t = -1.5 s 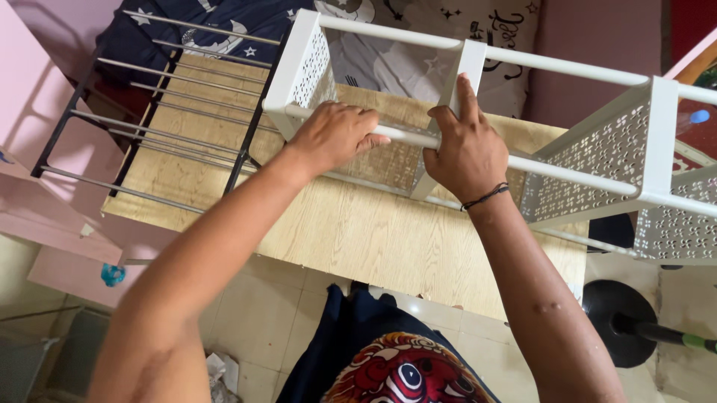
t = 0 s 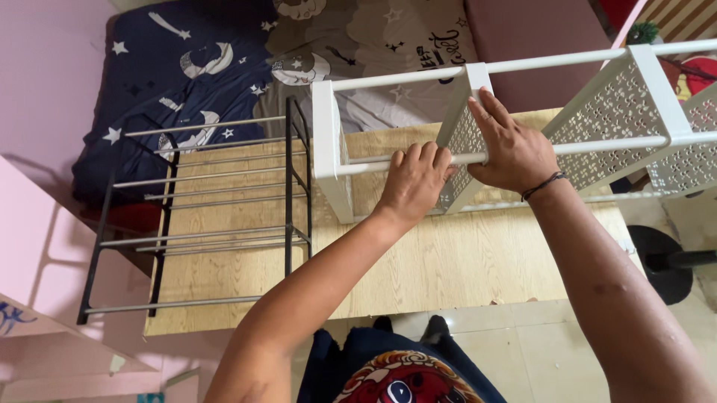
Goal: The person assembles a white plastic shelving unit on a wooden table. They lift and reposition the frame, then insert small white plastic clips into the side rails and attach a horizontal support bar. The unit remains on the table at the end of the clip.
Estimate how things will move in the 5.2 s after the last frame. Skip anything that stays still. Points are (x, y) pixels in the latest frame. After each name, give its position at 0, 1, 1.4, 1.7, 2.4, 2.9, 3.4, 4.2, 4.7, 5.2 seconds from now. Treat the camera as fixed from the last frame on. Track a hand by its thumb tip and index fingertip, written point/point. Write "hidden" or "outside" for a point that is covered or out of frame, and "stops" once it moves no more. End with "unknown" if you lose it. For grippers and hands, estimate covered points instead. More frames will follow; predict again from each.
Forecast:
white plastic shelving unit: (521, 129) (530, 125) (528, 126) (529, 124) (532, 127) (531, 126) (528, 129) (533, 128) (532, 131) (541, 133)
left hand: (455, 169)/(439, 164) (459, 163)/(442, 164) (463, 163)/(442, 168) (472, 160)/(432, 179) (456, 165)/(441, 162) (468, 162)/(439, 178) (462, 163)/(446, 163) (469, 168)/(441, 177) (456, 165)/(443, 163) (456, 167)/(438, 166)
right hand: (472, 169)/(473, 96) (474, 170)/(474, 98) (464, 170)/(476, 97) (462, 168)/(477, 97) (475, 168)/(476, 97) (457, 169)/(480, 96) (473, 166)/(476, 99) (456, 171)/(479, 100) (478, 168)/(478, 100) (481, 167)/(481, 99)

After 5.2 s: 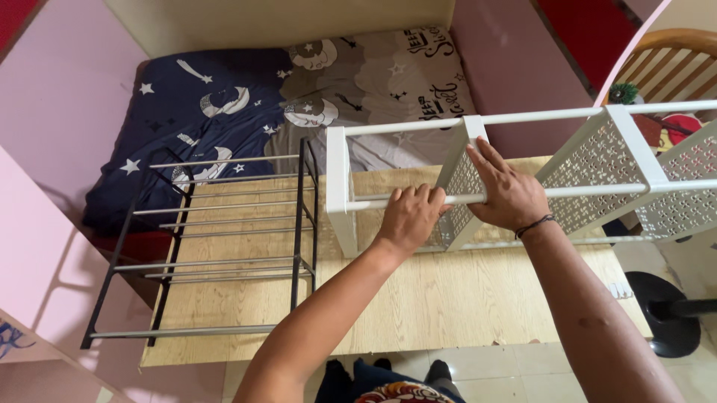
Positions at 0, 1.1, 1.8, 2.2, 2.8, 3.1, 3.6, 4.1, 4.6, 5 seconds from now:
left hand: (451, 203)/(435, 201) (452, 203)/(435, 201) (458, 201)/(429, 213) (448, 203)/(437, 202) (458, 200)/(430, 215) (461, 197)/(426, 214) (437, 205)/(438, 196) (457, 200)/(434, 201) (460, 203)/(429, 214) (451, 201)/(440, 199)

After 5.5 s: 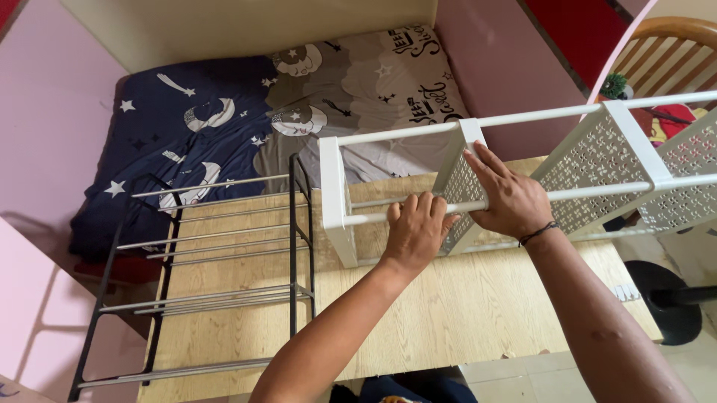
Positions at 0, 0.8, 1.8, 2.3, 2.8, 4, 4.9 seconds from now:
left hand: (459, 216)/(440, 210) (466, 207)/(426, 225) (459, 211)/(436, 217) (463, 207)/(429, 227) (444, 212)/(435, 210) (455, 208)/(426, 224) (448, 207)/(428, 215)

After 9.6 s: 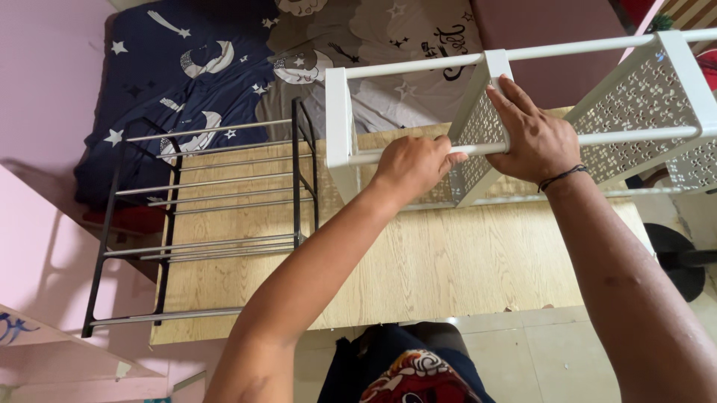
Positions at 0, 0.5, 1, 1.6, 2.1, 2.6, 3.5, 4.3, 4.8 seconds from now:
left hand: (462, 159)/(436, 162) (469, 155)/(436, 165) (454, 155)/(447, 147) (465, 156)/(436, 162) (464, 153)/(439, 158) (463, 154)/(442, 152) (470, 150)/(451, 145) (480, 150)/(448, 169) (483, 157)/(448, 170)
right hand: (494, 155)/(493, 85) (496, 154)/(493, 85) (497, 155)/(493, 84) (493, 154)/(494, 85) (493, 152)/(493, 84) (494, 153)/(493, 84) (492, 154)/(492, 85) (471, 158)/(489, 80) (477, 166)/(487, 84)

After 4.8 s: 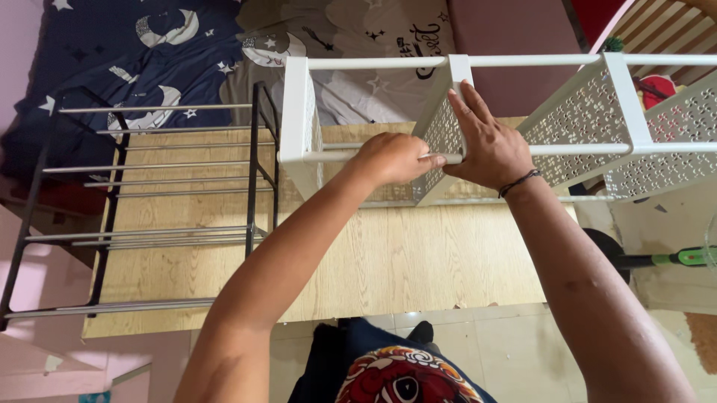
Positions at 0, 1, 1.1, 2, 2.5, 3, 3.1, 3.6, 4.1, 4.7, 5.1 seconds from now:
white plastic shelving unit: (506, 129) (500, 129) (499, 128) (502, 131) (502, 127) (502, 129) (502, 130) (497, 129) (493, 130) stops
white support rod: (383, 158) (392, 156) (392, 156) (391, 160) (392, 155) (391, 151) (392, 154) (394, 157) stops
left hand: (446, 161)/(412, 171) (424, 158)/(391, 176) (427, 159)/(394, 176) (381, 168)/(357, 165) (383, 165)/(356, 166) (374, 143)/(360, 145) (360, 127)/(350, 125) (356, 119)/(338, 109) stops
right hand: (441, 169)/(455, 88) (442, 167)/(458, 93) (442, 167)/(459, 94) (434, 174)/(446, 149) (437, 162)/(447, 154) (399, 171)/(407, 147) (396, 167)/(411, 154) (394, 165)/(411, 169) (363, 170)/(379, 157) (356, 161)/(373, 166) (336, 170)/(357, 147)

